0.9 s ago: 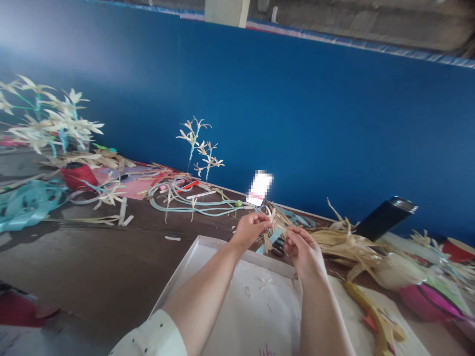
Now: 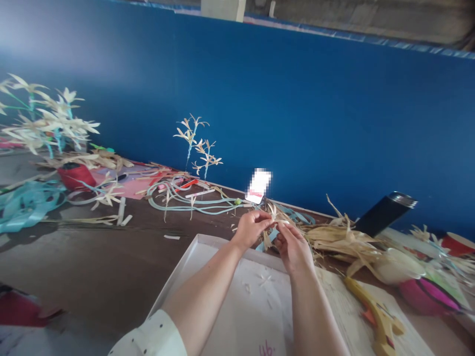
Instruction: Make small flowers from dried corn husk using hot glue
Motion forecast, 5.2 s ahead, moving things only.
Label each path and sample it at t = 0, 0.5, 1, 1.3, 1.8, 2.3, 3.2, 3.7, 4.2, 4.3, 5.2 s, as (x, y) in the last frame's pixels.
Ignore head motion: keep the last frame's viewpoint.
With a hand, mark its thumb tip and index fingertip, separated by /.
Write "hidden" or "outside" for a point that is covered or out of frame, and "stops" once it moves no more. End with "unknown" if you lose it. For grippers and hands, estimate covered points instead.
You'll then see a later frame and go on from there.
small corn husk flower: (273, 215) (276, 216) (276, 216) (276, 216) (271, 216) (271, 216) (274, 218) (272, 218) (262, 210) stops
thin corn husk strip: (281, 222) (283, 223) (283, 222) (283, 222) (280, 219) (337, 210) hidden hidden hidden hidden hidden
yellow hot glue gun: (374, 311) (374, 311) (374, 311) (374, 311) (374, 311) (381, 313) (391, 315) (440, 273) (306, 219) (299, 222) (292, 232)
left hand: (274, 221)/(272, 220) (277, 224)/(276, 221) (278, 224)/(276, 225) (279, 224)/(276, 224) (272, 222)/(271, 222) (273, 223)/(273, 224) (275, 225)/(275, 226) (272, 223)/(273, 225) (264, 212)/(264, 217) stops
right hand: (280, 224)/(281, 223) (282, 225)/(283, 224) (282, 224)/(283, 224) (282, 224)/(283, 224) (282, 226)/(285, 221) (354, 234)/(354, 224) (385, 327)/outside (399, 284)/(406, 285) (296, 231)/(292, 227) (288, 234)/(285, 231) (282, 242)/(284, 252)

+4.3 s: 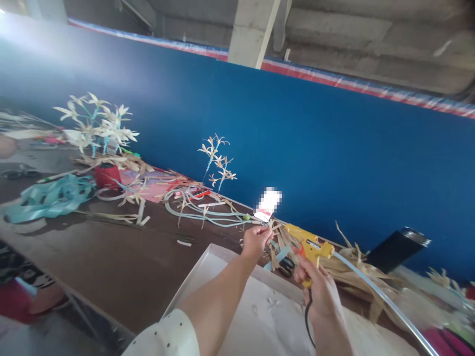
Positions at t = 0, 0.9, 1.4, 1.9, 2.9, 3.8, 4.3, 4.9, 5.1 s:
yellow hot glue gun: (311, 244) (303, 253) (306, 254) (307, 255) (307, 255) (325, 258) (304, 256) stops
right hand: (300, 254)/(297, 251) (294, 261)/(295, 273) (296, 261)/(295, 275) (296, 260)/(295, 273) (297, 262)/(294, 264) (312, 262)/(307, 262) (293, 262)/(296, 280) (292, 262)/(293, 271) (290, 263)/(292, 269)

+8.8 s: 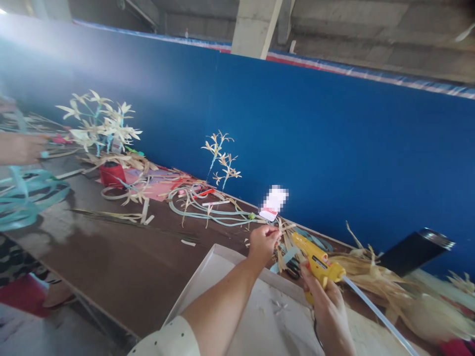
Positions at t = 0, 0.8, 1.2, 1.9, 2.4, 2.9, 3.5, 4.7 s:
yellow hot glue gun: (320, 261) (313, 261) (312, 261) (310, 262) (314, 262) (313, 262) (310, 262) (315, 260)

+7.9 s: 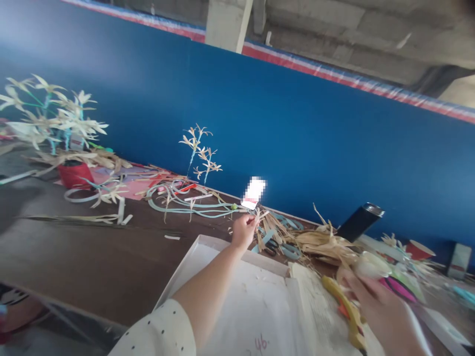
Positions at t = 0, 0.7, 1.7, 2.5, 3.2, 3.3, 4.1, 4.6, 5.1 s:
small corn husk flower: (258, 217) (265, 220) stops
left hand: (258, 218)/(259, 222) (265, 223)/(265, 224) stops
right hand: (341, 275)/(346, 277) (272, 224)/(269, 223) stops

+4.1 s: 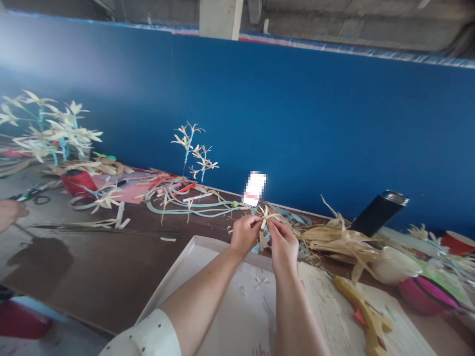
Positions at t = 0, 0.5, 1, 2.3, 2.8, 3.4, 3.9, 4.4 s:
right hand: (270, 222)/(268, 220) (270, 222)/(269, 222) (270, 222)/(269, 223) (271, 220)/(272, 222) (277, 219)/(276, 226) stops

